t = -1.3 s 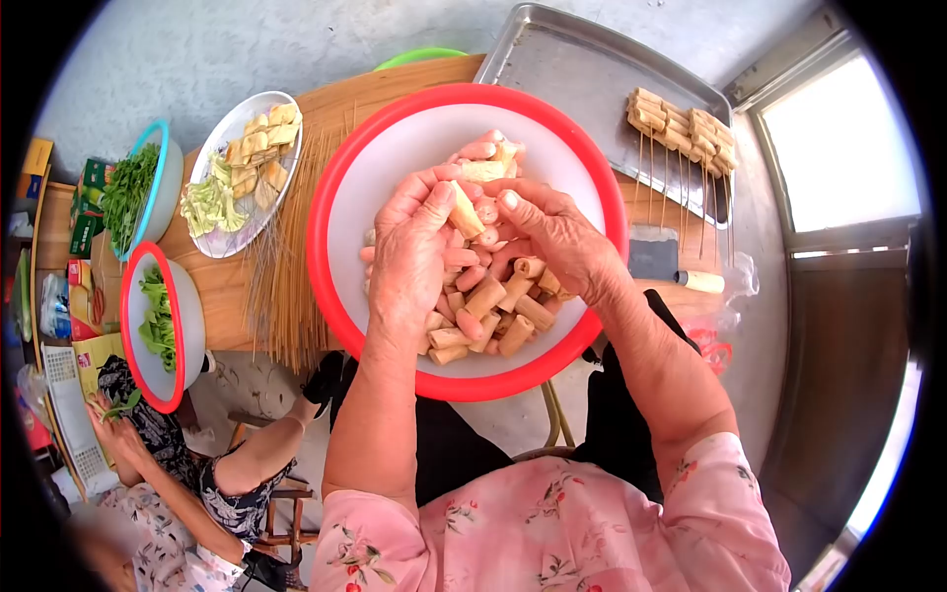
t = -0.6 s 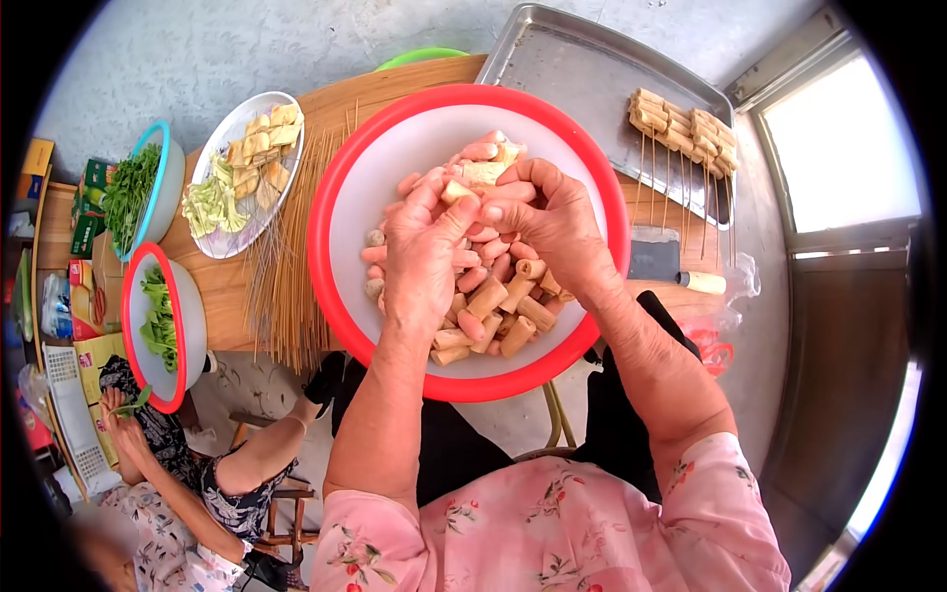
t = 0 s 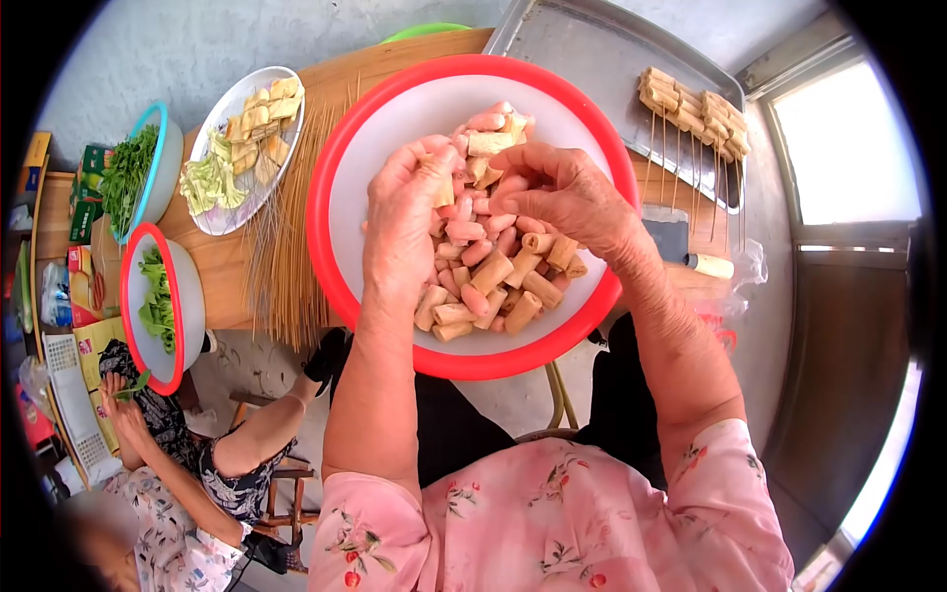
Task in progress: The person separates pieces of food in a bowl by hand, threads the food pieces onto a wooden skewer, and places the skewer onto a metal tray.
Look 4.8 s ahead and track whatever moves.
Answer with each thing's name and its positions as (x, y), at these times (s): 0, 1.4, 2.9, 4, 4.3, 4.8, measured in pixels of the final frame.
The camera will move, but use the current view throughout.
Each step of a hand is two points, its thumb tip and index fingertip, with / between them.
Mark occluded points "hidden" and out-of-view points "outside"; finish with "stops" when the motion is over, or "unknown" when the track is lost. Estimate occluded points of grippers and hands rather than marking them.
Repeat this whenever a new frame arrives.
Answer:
left hand: (448, 150)/(450, 144) (447, 232)/(461, 217) (431, 222)/(429, 205) (387, 266)/(394, 247) (394, 277)/(393, 257) (417, 304)/(403, 289)
right hand: (505, 203)/(492, 175) (506, 223)/(488, 198) (474, 286)/(455, 258) (501, 227)/(498, 214) (542, 189)/(539, 178) (546, 265)/(520, 248)

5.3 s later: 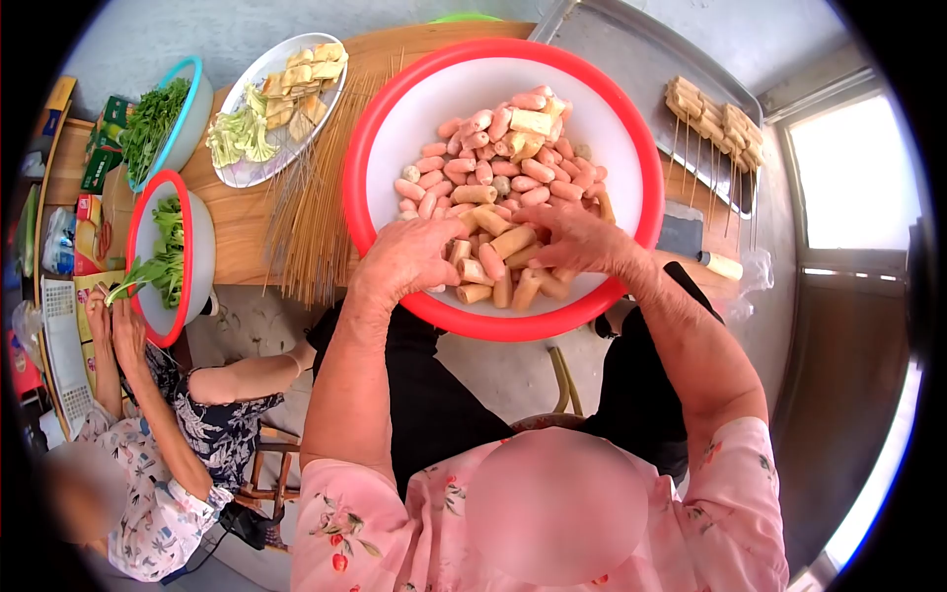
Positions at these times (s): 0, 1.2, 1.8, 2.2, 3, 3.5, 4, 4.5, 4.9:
stuck-together clump of tofu rolls and mini sausages: (530, 121) (528, 123) (504, 126) (513, 136) (515, 140) (500, 140) (531, 119) (513, 114) (506, 115)
left hand: (455, 281)/(454, 239) (459, 151)/(461, 134) (436, 115)/(435, 105) (487, 155)/(481, 142) (490, 156)/(495, 130) (461, 126)/(448, 122) (496, 103)/(497, 113) (543, 113)/(510, 83) (462, 77)/(482, 85)
right hand: (535, 263)/(514, 223) (560, 126)/(557, 105) (533, 148)/(522, 110) (543, 175)/(530, 142) (541, 156)/(524, 114) (545, 170)/(539, 152) (559, 134)/(564, 122) (560, 115)/(548, 118) (521, 130)/(542, 106)

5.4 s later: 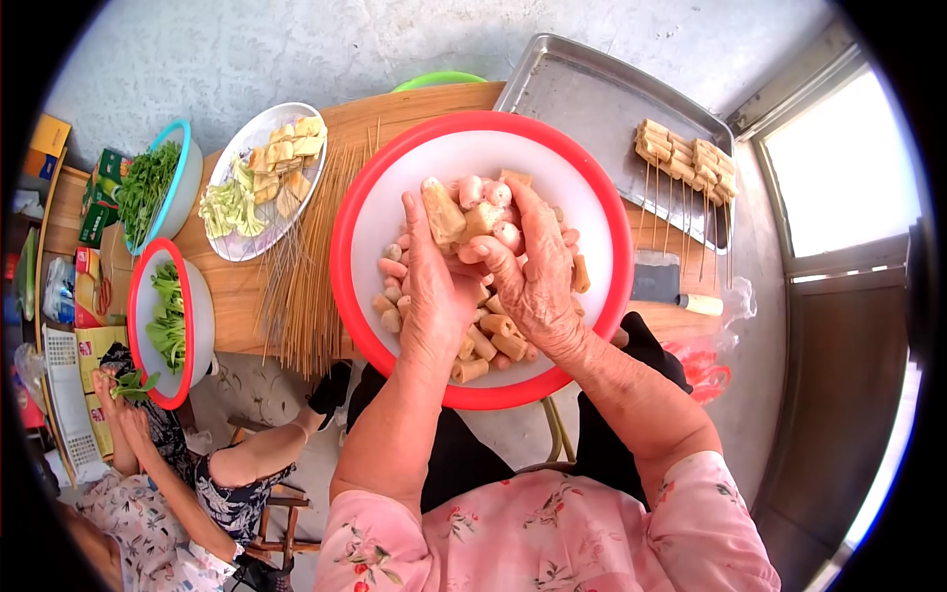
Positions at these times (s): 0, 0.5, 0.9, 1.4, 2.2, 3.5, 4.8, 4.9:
stuck-together clump of tofu rolls and mini sausages: (471, 215) (467, 215) (456, 215) (464, 218) (460, 227) (473, 222) (483, 236) (498, 251)
left hand: (399, 197)/(461, 187) (402, 196)/(464, 188) (395, 194)/(433, 184) (409, 188)/(442, 184) (395, 192)/(438, 187) (475, 247)/(478, 194) (509, 274)/(492, 206) (514, 278)/(497, 207)
right hand: (469, 247)/(512, 183) (537, 182)/(511, 188) (495, 218)/(486, 191) (517, 197)/(503, 186) (533, 194)/(513, 191) (496, 221)/(508, 184) (506, 200)/(507, 192) (523, 185)/(510, 189)

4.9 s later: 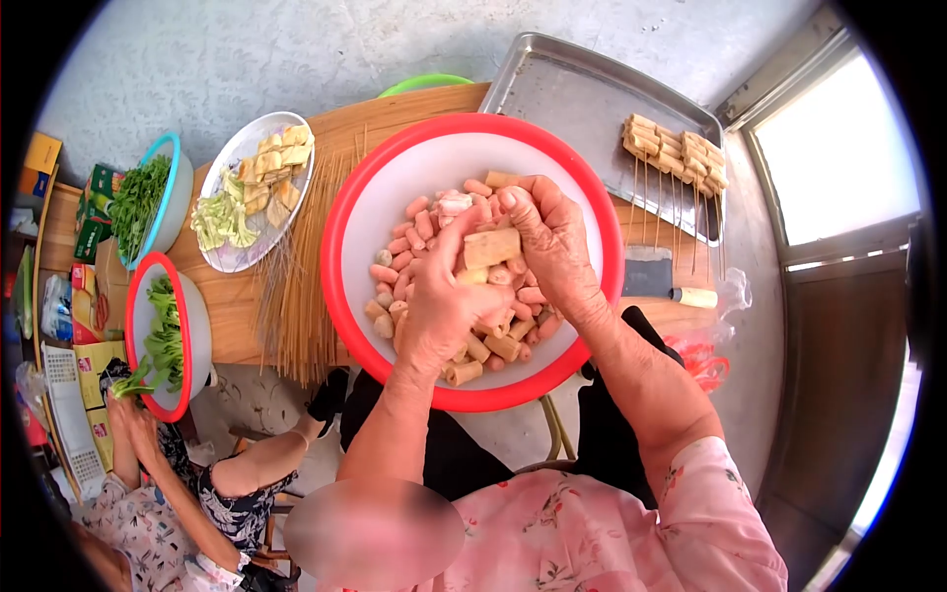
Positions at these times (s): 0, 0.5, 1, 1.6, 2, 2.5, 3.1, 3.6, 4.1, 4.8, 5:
stuck-together clump of tofu rolls and mini sausages: (485, 255) (461, 237) (461, 249) (434, 242) (408, 240) (474, 234) (463, 231) (482, 227) (474, 234) (441, 220) (463, 218)
left hand: (502, 281)/(483, 210) (481, 261)/(459, 208) (491, 272)/(453, 201) (479, 265)/(435, 201) (414, 212)/(411, 207) (508, 245)/(492, 212) (486, 241)/(460, 211) (488, 231)/(483, 194) (470, 223)/(473, 209) (401, 202)/(426, 193) (440, 212)/(449, 198)
right hand: (508, 188)/(496, 192) (479, 246)/(477, 191) (484, 255)/(476, 205) (479, 256)/(465, 230) (508, 221)/(495, 202) (502, 221)/(493, 212) (514, 201)/(505, 184) (501, 225)/(503, 185) (476, 265)/(469, 215) (466, 241)/(494, 190) (467, 233)/(473, 197)

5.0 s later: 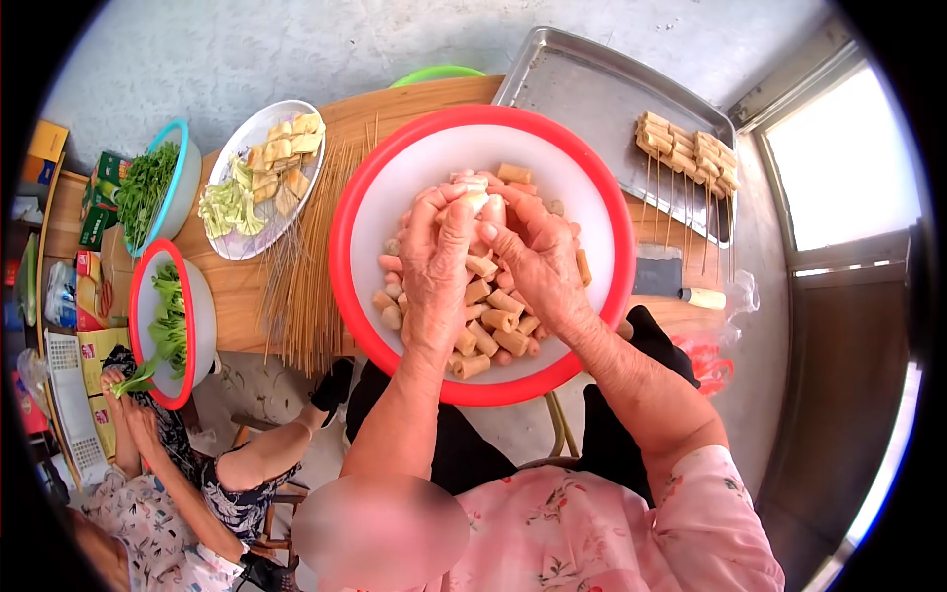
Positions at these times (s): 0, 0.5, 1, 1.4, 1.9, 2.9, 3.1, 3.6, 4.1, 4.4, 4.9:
stuck-together clump of tofu rolls and mini sausages: (476, 210) (481, 224) (483, 249) (464, 239) (464, 237) hidden hidden hidden hidden hidden hidden
left hand: (454, 203)/(463, 190) (497, 214)/(484, 210) (450, 207)/(482, 209) (426, 199)/(470, 196) (435, 203)/(463, 195) (428, 191)/(443, 193) (406, 196)/(394, 181) (357, 203)/(361, 198) (389, 229)/(413, 224) (457, 274)/(468, 252) (440, 293)/(448, 284)
right hand: (481, 226)/(487, 189) (497, 210)/(493, 202) (509, 195)/(493, 211) (520, 183)/(514, 192) (459, 251)/(469, 220) (518, 243)/(510, 228) (537, 260)/(524, 237) (455, 236)/(444, 213) (456, 264)/(470, 235) (463, 326)/(483, 283) (449, 366)/(467, 333)

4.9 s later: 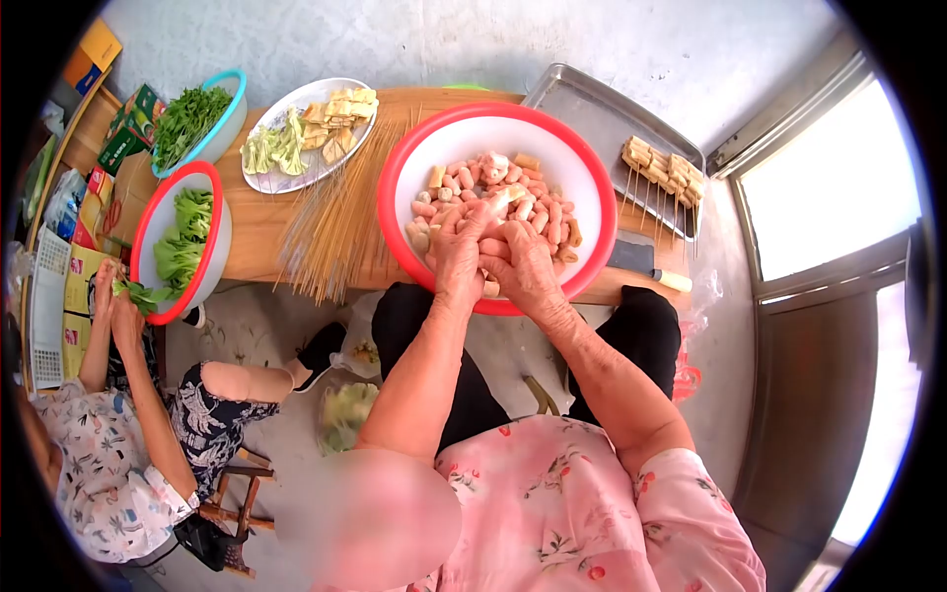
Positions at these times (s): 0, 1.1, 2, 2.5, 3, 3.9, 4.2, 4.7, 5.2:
left hand: (481, 203)/(483, 204) (514, 214)/(507, 222) (521, 221)/(510, 216) (523, 221)/(503, 200) (528, 220)/(512, 202) (520, 202)/(526, 195) (511, 219)/(515, 215) (460, 180)/(454, 174) (451, 171)/(447, 170)
right hand: (477, 263)/(495, 237) (525, 217)/(530, 207) (541, 204)/(536, 200) (534, 205)/(538, 190) (531, 222)/(539, 214) (537, 205)/(520, 199) (515, 237)/(514, 221) (523, 224)/(526, 208) (496, 174)/(483, 153)

